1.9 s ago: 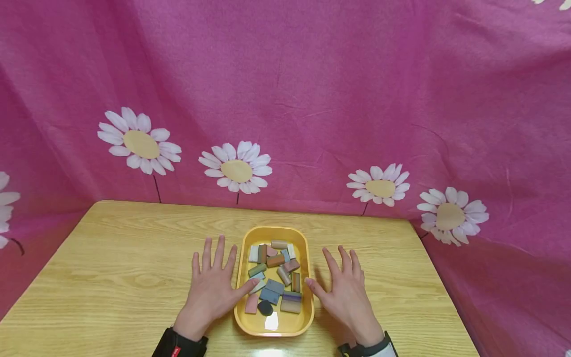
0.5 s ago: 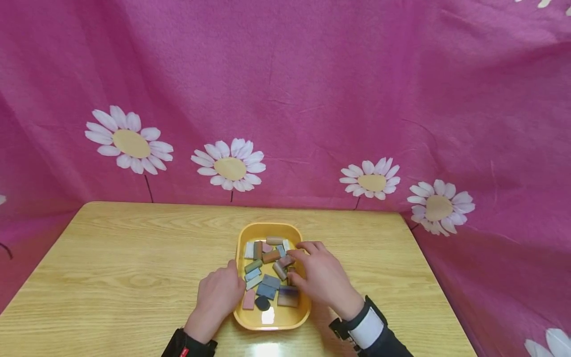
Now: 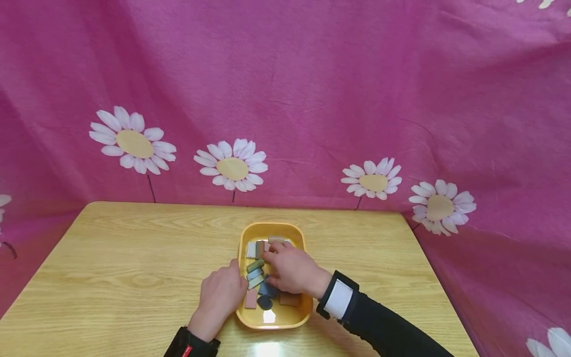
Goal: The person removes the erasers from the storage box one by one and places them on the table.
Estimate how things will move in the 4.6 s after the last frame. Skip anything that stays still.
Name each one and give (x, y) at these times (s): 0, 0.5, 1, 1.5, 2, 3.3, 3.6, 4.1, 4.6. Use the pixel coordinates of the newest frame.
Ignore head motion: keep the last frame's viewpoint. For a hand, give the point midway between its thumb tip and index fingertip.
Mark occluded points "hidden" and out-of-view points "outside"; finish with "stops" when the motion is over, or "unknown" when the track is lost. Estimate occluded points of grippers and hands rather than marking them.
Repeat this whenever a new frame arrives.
orange-brown eraser: (273, 256) (273, 256) (273, 256) (273, 256) (273, 256) (273, 256) (273, 256) (270, 256) (276, 245)
right hand: (270, 264) (275, 269) (277, 270) (310, 249) (335, 258) (288, 233) (271, 244) (280, 253) (287, 244)

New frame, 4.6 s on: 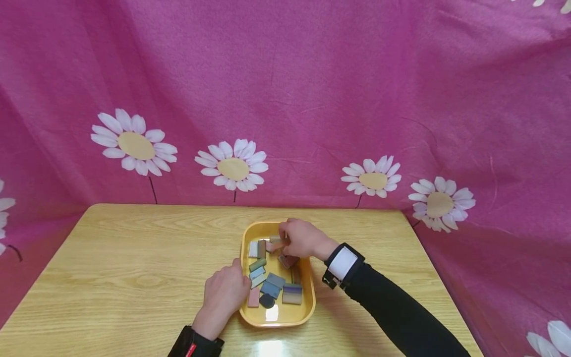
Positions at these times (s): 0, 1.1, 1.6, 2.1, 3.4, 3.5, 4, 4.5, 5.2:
orange-brown eraser: (277, 244) (347, 251) stops
olive green eraser: (257, 265) (257, 265) (257, 265) (257, 265) (284, 225) (294, 221) (315, 243) (316, 242) (319, 246)
right hand: (289, 243) (351, 250) (315, 230) (265, 252) (286, 226) (296, 222) (317, 242) (318, 239) (269, 246)

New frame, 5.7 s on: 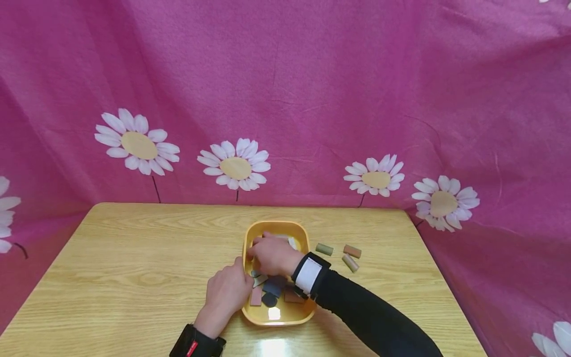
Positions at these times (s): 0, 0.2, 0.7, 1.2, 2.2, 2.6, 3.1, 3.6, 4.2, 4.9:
light blue eraser: (255, 273) (255, 273) (255, 274) (257, 274) (321, 248) (329, 263) (336, 270) stops
right hand: (259, 259) (260, 264) (261, 272) (261, 272) (324, 247) (332, 262) (325, 251) (280, 251) (270, 282) (272, 287)

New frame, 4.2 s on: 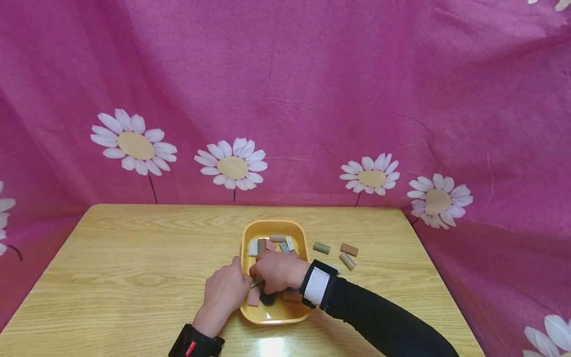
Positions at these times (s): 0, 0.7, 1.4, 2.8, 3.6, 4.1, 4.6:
round black eraser: (268, 298) (268, 298) (270, 303) (330, 275) (344, 282) stops
right hand: (267, 281) (270, 285) (275, 294) (333, 271) (332, 263) (287, 250) (263, 268)

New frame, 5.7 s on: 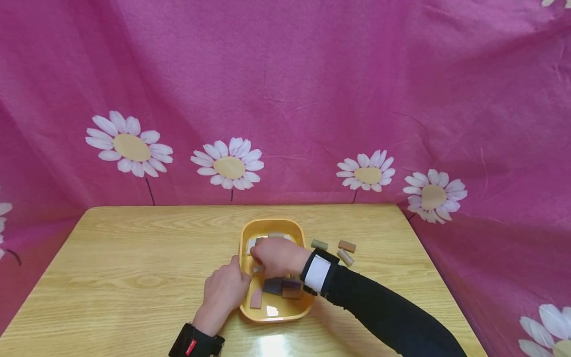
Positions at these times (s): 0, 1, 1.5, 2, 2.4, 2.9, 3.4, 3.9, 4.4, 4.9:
pale mint eraser: (258, 269) (344, 273) (346, 274) (349, 277) (349, 277) (349, 277) (349, 277) hidden hidden hidden
slate blue eraser: (272, 288) (272, 288) (272, 288) (272, 288) (272, 288) (272, 288) (267, 296) (278, 280) (330, 270) (343, 293)
right hand: (268, 265) (349, 271) (348, 270) (319, 252) (282, 265) (276, 292) (272, 293) (285, 279) (330, 270) (345, 290)

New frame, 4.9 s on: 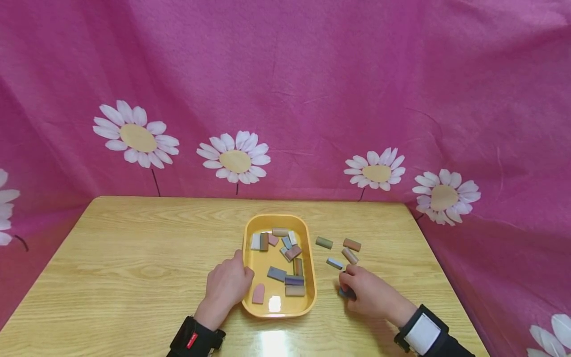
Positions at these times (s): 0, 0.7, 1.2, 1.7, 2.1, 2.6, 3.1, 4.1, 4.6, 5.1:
purple eraser: (294, 281) (294, 281) (294, 281) hidden hidden hidden hidden (345, 280) (351, 309) (354, 311)
right hand: (349, 290) (331, 262) (294, 276) (284, 283) (286, 281) (287, 282) (290, 282) (342, 278) (352, 305) (332, 272)

